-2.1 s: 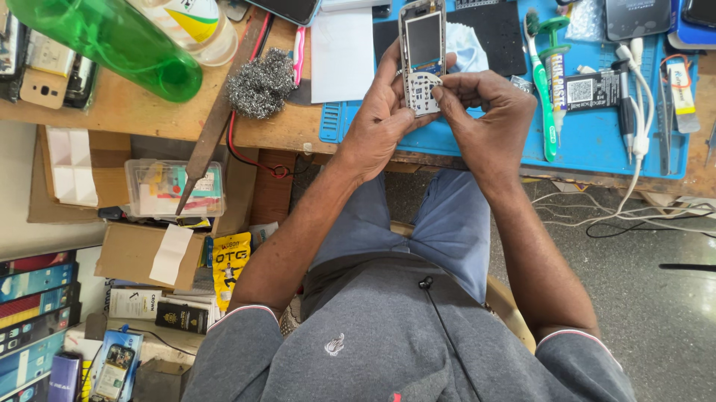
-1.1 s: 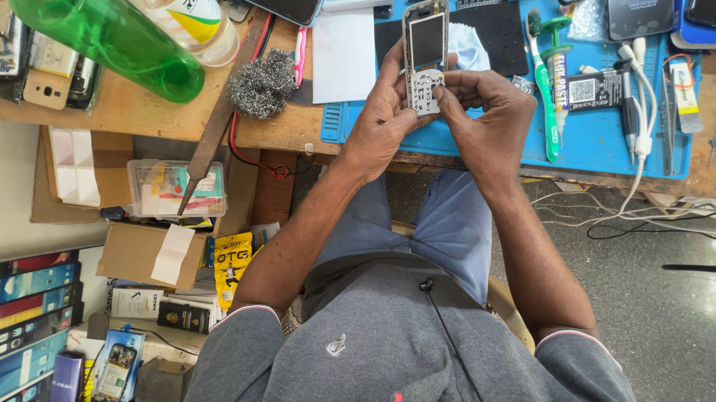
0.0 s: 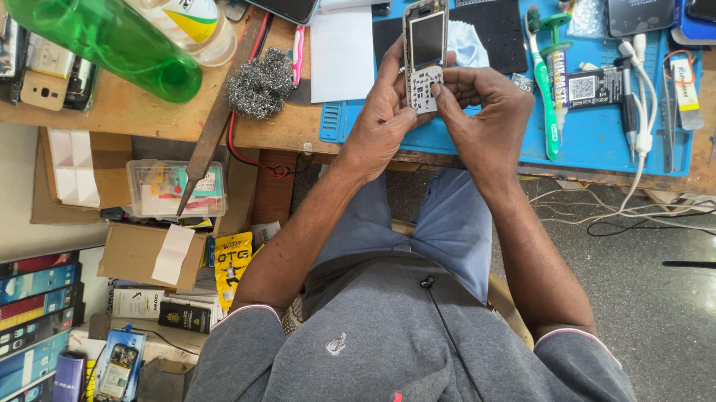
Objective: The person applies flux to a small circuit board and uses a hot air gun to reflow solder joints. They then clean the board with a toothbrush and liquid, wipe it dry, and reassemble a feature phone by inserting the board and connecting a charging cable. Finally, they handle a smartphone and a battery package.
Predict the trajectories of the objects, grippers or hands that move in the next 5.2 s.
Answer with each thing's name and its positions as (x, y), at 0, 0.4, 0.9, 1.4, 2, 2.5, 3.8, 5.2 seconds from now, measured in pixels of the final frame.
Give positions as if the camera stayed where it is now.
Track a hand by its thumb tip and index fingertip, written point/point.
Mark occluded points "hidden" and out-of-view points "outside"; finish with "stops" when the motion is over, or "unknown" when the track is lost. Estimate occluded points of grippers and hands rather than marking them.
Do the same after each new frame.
left hand: (414, 116)/(412, 33) (424, 97)/(412, 35) (421, 90)/(412, 38) (419, 89)/(414, 35) (418, 88)/(412, 36) (418, 88)/(414, 36) (417, 89)/(417, 39) (419, 91)/(427, 75)
right hand: (439, 86)/(442, 75) (437, 86)/(441, 75) (436, 87)/(440, 76) (437, 92)/(443, 72) (437, 91)/(442, 74) (437, 91)/(444, 75) (436, 90)/(443, 79) (434, 96)/(451, 62)

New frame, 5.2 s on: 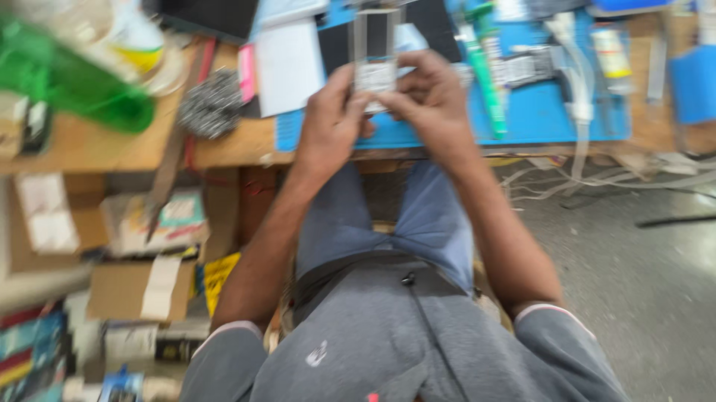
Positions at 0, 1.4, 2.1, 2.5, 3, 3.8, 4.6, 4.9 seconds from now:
silver feature phone: (376, 54) (336, 56) (372, 47) (386, 44) (386, 49) (409, 75) (401, 104) (381, 61)
small phone battery: (462, 74) (521, 52) (466, 67) (408, 65) (380, 62) hidden hidden hidden
white multi-head charging cable: (583, 112) (583, 112) (583, 112) (583, 112) (583, 112) (583, 112) (583, 112) (574, 58)
left hand: (364, 92)/(369, 76) (314, 96)/(317, 91) (331, 68)/(367, 63) (345, 76)/(376, 69) (353, 81)/(381, 69) (406, 120)/(405, 85) (414, 126)/(413, 104) (392, 83)/(389, 65)
right hand: (379, 95)/(390, 61) (557, 41)/(533, 27) (457, 75)/(457, 59) (420, 68)/(431, 36) (393, 52)/(393, 32) (423, 111)/(426, 83) (633, 112)/(639, 100) (590, 70)/(593, 62)

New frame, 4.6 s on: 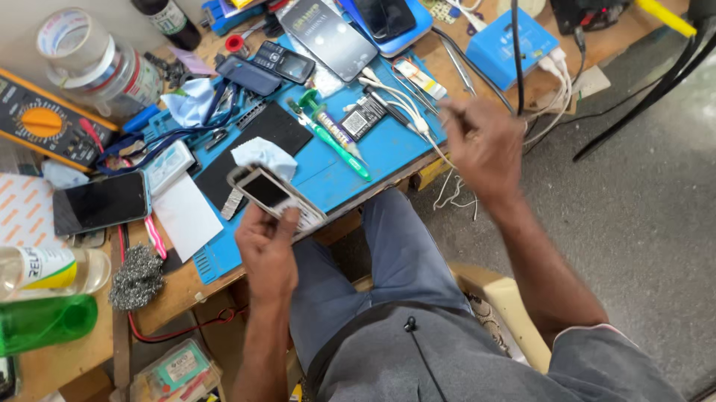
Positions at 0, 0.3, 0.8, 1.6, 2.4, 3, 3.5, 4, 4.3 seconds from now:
silver feature phone: (275, 200) (243, 177) (251, 182) (250, 184) (240, 174) (257, 173) (297, 164) (300, 173) (288, 178)
white multi-head charging cable: (420, 123) (389, 94) (365, 77) (363, 58) (428, 135) (434, 155) (374, 200) (359, 196) (358, 201)
left hand: (295, 210)/(286, 194) (261, 187)/(253, 176) (268, 194)/(264, 182) (269, 199)/(264, 184) (259, 189)/(250, 168) (277, 184)/(271, 166) (301, 172)/(313, 163) (296, 181)/(305, 170) (288, 184)/(297, 175)
right hand: (440, 115)/(438, 105) (402, 98)/(402, 91) (358, 67)/(367, 64) (341, 42)/(347, 40) (414, 75)/(416, 54) (433, 102)/(434, 81) (370, 207)/(372, 195) (339, 200)/(343, 191) (335, 204)/(340, 197)

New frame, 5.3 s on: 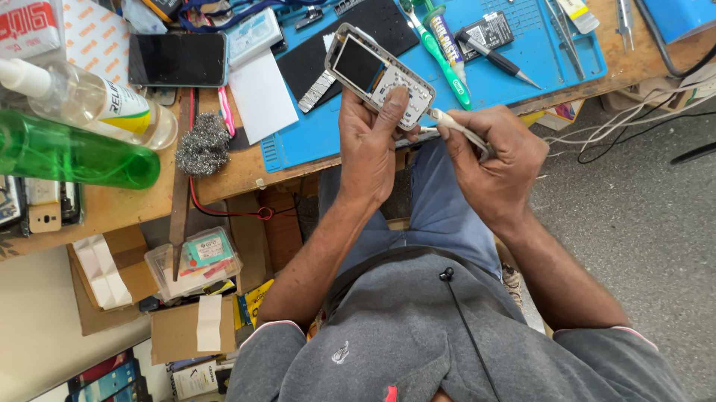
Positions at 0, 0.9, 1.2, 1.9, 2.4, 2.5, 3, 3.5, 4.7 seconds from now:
silver feature phone: (379, 76) (381, 88) (375, 88) (366, 98) (366, 100) (372, 94) (484, 140) (538, 152) (545, 163)
white multi-head charging cable: (463, 132) (451, 142) (438, 141) (427, 135) (426, 143) (447, 150) (531, 237) stops
left hand: (397, 97)/(391, 80) (380, 113)/(403, 73) (372, 117)/(400, 74) (381, 114)/(378, 96) (401, 121)/(397, 112) (407, 125)/(407, 121) (483, 171)/(491, 151) (527, 178)/(529, 169) (544, 187)/(546, 169)
right hand: (442, 124)/(453, 117) (432, 140)/(440, 130) (420, 140)/(427, 118) (421, 134)/(423, 113) (432, 145)/(436, 130) (436, 146)/(443, 137) (516, 188)/(540, 150) (529, 186)/(534, 169) (541, 184)/(545, 161)

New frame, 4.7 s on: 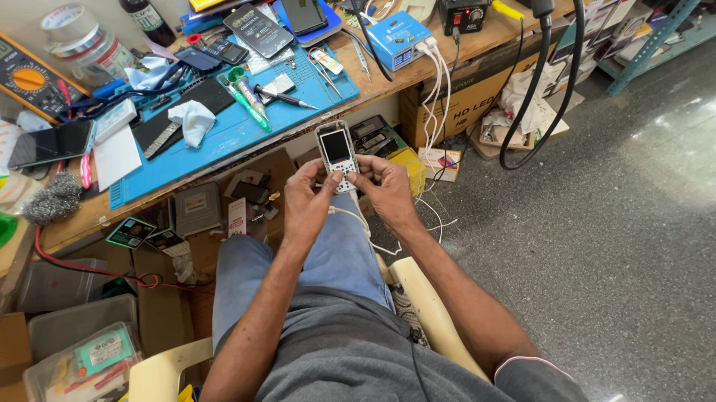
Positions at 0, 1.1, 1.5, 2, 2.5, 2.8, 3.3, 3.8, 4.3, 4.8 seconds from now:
silver feature phone: (338, 156) (350, 147) (352, 147) (345, 151) (338, 157) (335, 159) (329, 162) stops
left hand: (340, 172)/(338, 160) (323, 177)/(318, 168) (331, 194)/(330, 190) (346, 174)/(344, 159) (338, 178)/(339, 169) (339, 177)/(338, 167) (334, 177)/(332, 170) (334, 178)/(333, 171) (334, 180)/(333, 177) (334, 182)/(333, 180)
right hand: (346, 175)/(345, 158) (355, 164)/(355, 146) (357, 164)/(357, 146) (352, 168)/(351, 151) (344, 176)/(343, 157) (343, 180)/(341, 159) (341, 181)/(338, 160) (340, 183)/(337, 164) stops

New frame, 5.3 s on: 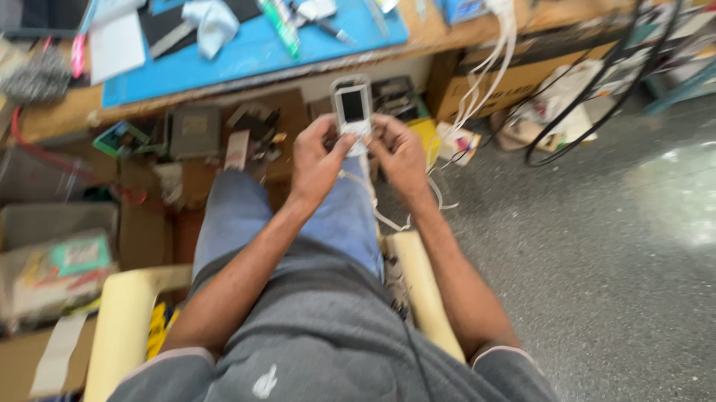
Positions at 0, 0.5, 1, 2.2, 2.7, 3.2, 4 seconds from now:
silver feature phone: (354, 115) (327, 102) (335, 102) (356, 117) (359, 122) (344, 130) (350, 126)
white multi-head charging cable: (373, 201) (381, 183) (384, 192) (371, 208) stops
left hand: (354, 131)/(352, 123) (343, 118)/(339, 109) (351, 120)/(349, 111) (356, 132)/(352, 130) (360, 136)/(356, 128) (354, 103)/(345, 100) (334, 78)/(342, 86)
right hand: (361, 139)/(360, 120) (351, 148)/(347, 147) (355, 148)/(353, 141) (362, 139)/(361, 129) (361, 140)/(362, 130) (351, 147)/(352, 137) (354, 144)/(355, 131)

